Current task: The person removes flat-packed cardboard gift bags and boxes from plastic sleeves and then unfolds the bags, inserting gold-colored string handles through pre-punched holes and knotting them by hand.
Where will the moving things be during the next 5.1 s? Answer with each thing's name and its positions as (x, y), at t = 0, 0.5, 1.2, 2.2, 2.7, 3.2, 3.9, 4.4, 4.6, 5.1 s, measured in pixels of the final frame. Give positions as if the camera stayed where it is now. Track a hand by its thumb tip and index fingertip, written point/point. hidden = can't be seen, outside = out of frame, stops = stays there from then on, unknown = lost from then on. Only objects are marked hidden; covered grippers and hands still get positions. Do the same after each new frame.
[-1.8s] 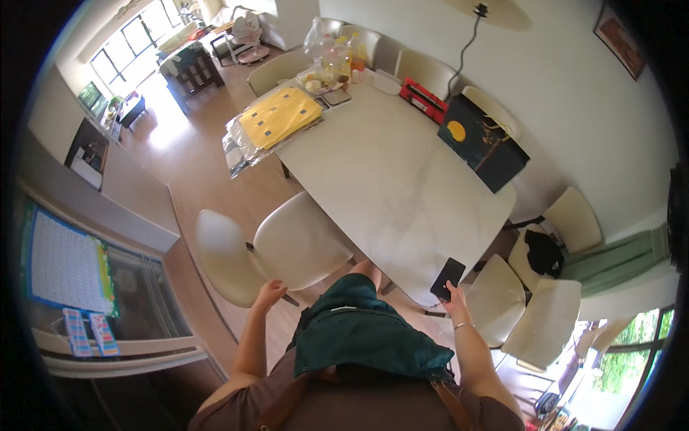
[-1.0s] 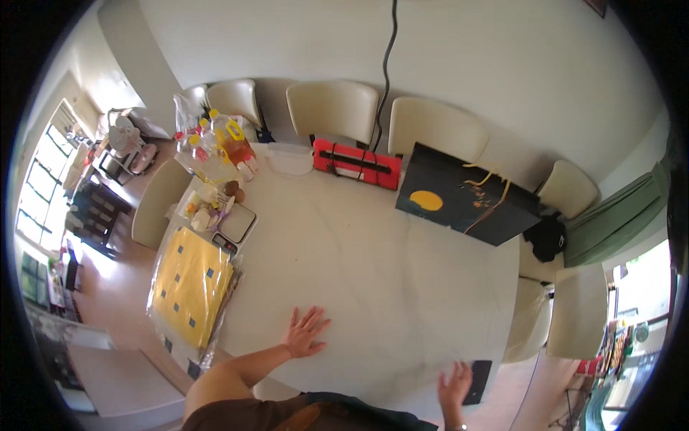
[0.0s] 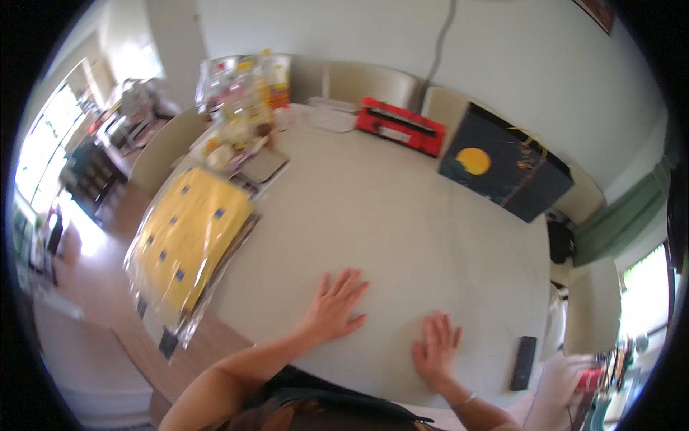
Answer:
plastic-wrapped yellow sheet with square holes: (189, 239) (189, 239) (185, 241) (137, 191) (154, 186) (185, 241) stops
clear plastic sleeve: hidden (154, 326) (154, 314) (181, 275) (106, 311) hidden (317, 284) (374, 326) (367, 317) (371, 314)
yellow cardboard insert with two long slots: hidden hidden hidden (198, 251) (108, 280) (173, 276) (344, 253) (386, 319) (390, 315) (390, 310)
white box blank with black side flaps: hidden hidden hidden (165, 311) (97, 341) hidden (188, 267) (282, 290) (278, 286) (286, 284)
left hand: (365, 315)/(366, 282) (271, 301)/(253, 268) (167, 294)/(162, 292) (160, 307)/(164, 304) (76, 335)/(78, 329) unknown
right hand: (419, 344)/(430, 320) (436, 334)/(445, 315) (214, 292)/(192, 275) (158, 206)/(152, 194) (172, 196)/(163, 183) (201, 279)/(192, 269) (458, 298)/(469, 285) (453, 369)/(460, 374) (454, 356)/(469, 360) (467, 318)/(479, 313)

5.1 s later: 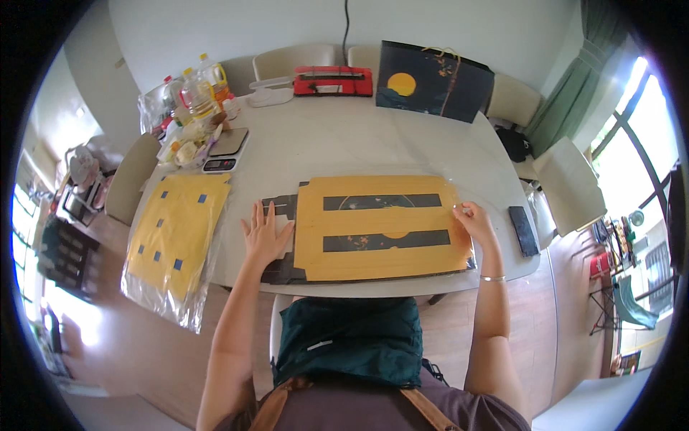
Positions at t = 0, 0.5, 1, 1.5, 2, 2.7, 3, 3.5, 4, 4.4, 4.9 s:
clear plastic sleeve: (366, 230) (365, 220) (359, 200) (364, 215) (355, 221) (376, 224) (375, 222) (353, 220) (352, 217) (363, 209) (365, 210)
white box blank with black side flaps: (280, 237) (277, 237) hidden hidden hidden hidden hidden hidden (220, 257) (241, 226) (243, 222)
plain yellow folded box blank: hidden hidden (364, 197) (365, 202) (355, 204) (373, 208) (372, 208) (354, 211) hidden hidden hidden
left hand: (291, 225)/(267, 204) (278, 188)/(266, 180) (244, 210)/(247, 205) (289, 266)/(303, 244) (278, 296)/(271, 291) (311, 299)/(317, 298) (311, 294)/(312, 295) (274, 239)/(273, 240) (208, 103)/(212, 105) (226, 131)/(224, 132) (228, 115)/(230, 114)
right hand: (454, 210)/(463, 207) (451, 184)/(452, 188) (487, 219)/(487, 217) (435, 253)/(448, 228) (440, 247)/(451, 215) (360, 314)/(359, 284) (429, 295)/(436, 274) (445, 246)/(450, 239) (519, 118)/(515, 124) (508, 136)/(504, 147) (515, 152)/(506, 149)

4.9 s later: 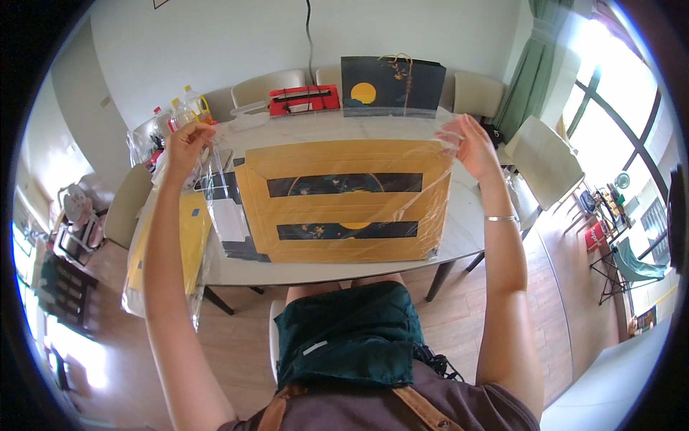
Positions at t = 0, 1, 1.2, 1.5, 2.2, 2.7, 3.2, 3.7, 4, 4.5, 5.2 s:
clear plastic sleeve: (332, 194) (340, 223) (339, 220) (324, 217) (327, 213) (328, 217) (327, 217) (328, 214) (330, 216) (323, 226) (323, 236)
yellow cardboard insert with two long slots: (344, 207) (349, 223) (347, 220) (325, 218) (328, 213) (328, 218) (328, 217) (328, 214) (329, 215) (324, 225) (326, 231)
white box blank with black side flaps: (228, 215) (276, 175) (286, 165) (273, 161) (284, 156) (277, 158) (278, 159) (279, 157) (279, 157) (252, 181) hidden
left hand: (211, 131)/(212, 130) (323, 264)/(343, 237) (317, 243)/(327, 226) (381, 213)/(377, 194) (394, 211)/(391, 192) (384, 206)/(385, 188) unknown
right hand: (458, 121)/(451, 121) (435, 216)/(426, 207) (424, 223)/(417, 215) (401, 222)/(400, 214) (421, 235)/(423, 232) (391, 261)/(387, 245) (390, 274)/(390, 265) (351, 297)/(354, 290) (342, 303)/(333, 289) (385, 273)/(379, 275) (392, 255)/(385, 254)

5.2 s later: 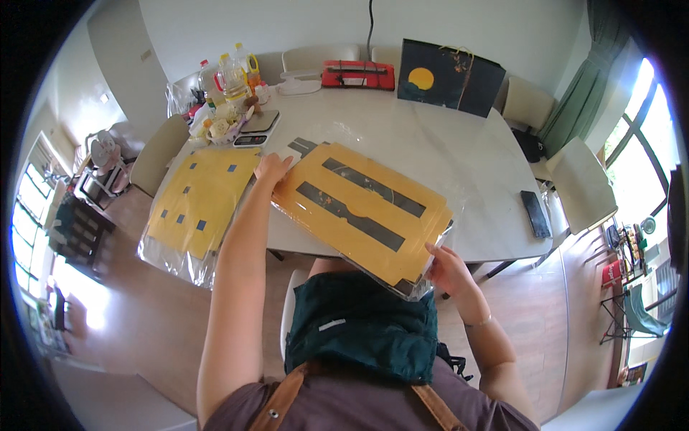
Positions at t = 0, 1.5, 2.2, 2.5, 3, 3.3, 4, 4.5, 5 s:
clear plastic sleeve: (361, 213) (171, 165) (422, 143) (510, 143) (566, 159) (552, 185) hidden hidden hidden
yellow cardboard insert with two long slots: (362, 209) (382, 181) (370, 175) (370, 175) (370, 175) (370, 175) (374, 177) (368, 189) (413, 183)
white box blank with black side flaps: hidden (284, 178) (283, 174) (283, 172) (283, 172) (283, 172) (290, 163) (305, 131) (375, 117)
left hand: (290, 159)/(275, 157) (88, 119)/(91, 103) (505, 207)/(507, 189) (487, 186)/(521, 161) (450, 224)/(453, 182) (436, 247)/(438, 211) (442, 239)/(442, 215) (370, 266)/(359, 225) (395, 224)/(370, 191)
right hand: (428, 244)/(420, 243) (447, 196)/(445, 190) (443, 159)/(436, 141) (517, 159)/(511, 148) (581, 204)/(578, 200) (574, 221)/(563, 223) (538, 164)/(533, 163) (413, 190)/(421, 178) (451, 205)/(464, 197)

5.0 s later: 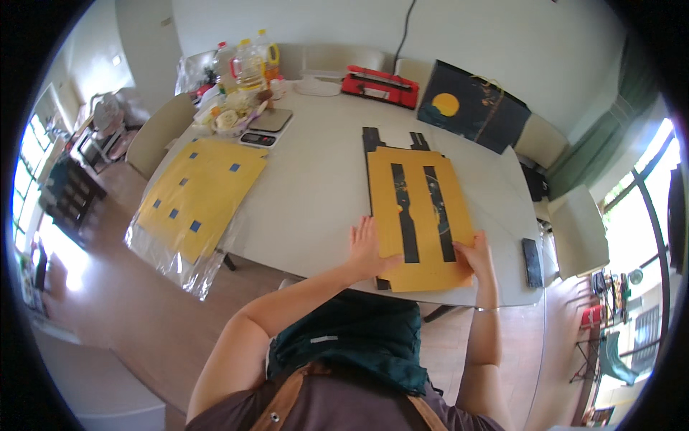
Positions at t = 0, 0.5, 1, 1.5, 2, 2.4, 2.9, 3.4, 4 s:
yellow cardboard insert with two long slots: (421, 215) (353, 197) (207, 205) stops
black cardboard lid with moon and rabbit print: hidden (421, 184) (421, 184) (389, 207) (400, 209) (360, 197) (353, 154) (396, 137) (465, 229)
white box blank with black side flaps: (394, 139) (393, 138) (392, 138) (392, 138) (392, 138) (392, 138) (392, 138) (392, 138) (388, 200)
left hand: (396, 256)/(376, 217) (302, 218)/(292, 182) (181, 239)/(164, 226) (337, 237)/(330, 226) (356, 241)/(346, 221) (306, 229)/(302, 217) (290, 237)/(284, 213) (281, 179)/(283, 155) (365, 245)/(337, 223)
right hand: (453, 241)/(467, 235) (401, 222)/(410, 216) (347, 280)/(358, 236) (390, 256)/(407, 226) (445, 245)/(454, 230) (407, 235)/(417, 206) (399, 231)/(396, 217) (430, 190)/(431, 175) (495, 248)/(502, 238)

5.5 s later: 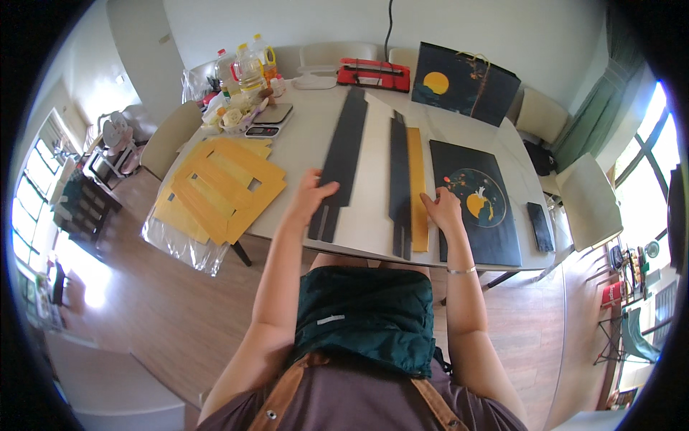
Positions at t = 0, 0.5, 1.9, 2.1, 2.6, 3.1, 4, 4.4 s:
white box blank with black side flaps: (370, 172) (265, 161) (288, 165) (280, 164) (258, 154) (264, 163) (324, 173) (322, 172)
plain yellow folded box blank: (418, 185) (369, 184) (377, 186) (371, 198) (434, 121) (375, 177) (400, 180) (400, 180)
left hand: (334, 184)/(324, 173) (229, 197)/(233, 183) (255, 199)/(259, 186) (244, 200)/(250, 189) (225, 205)/(233, 189) (229, 205)/(228, 187) (301, 194)/(288, 171) (393, 246)/(385, 198)
right hand: (420, 196)/(437, 192) (390, 201)/(415, 193) (364, 267)/(366, 212) (374, 265)/(371, 231) (476, 166)/(470, 164) (370, 222)/(362, 205) (403, 250)/(410, 221) (459, 250)/(475, 225)

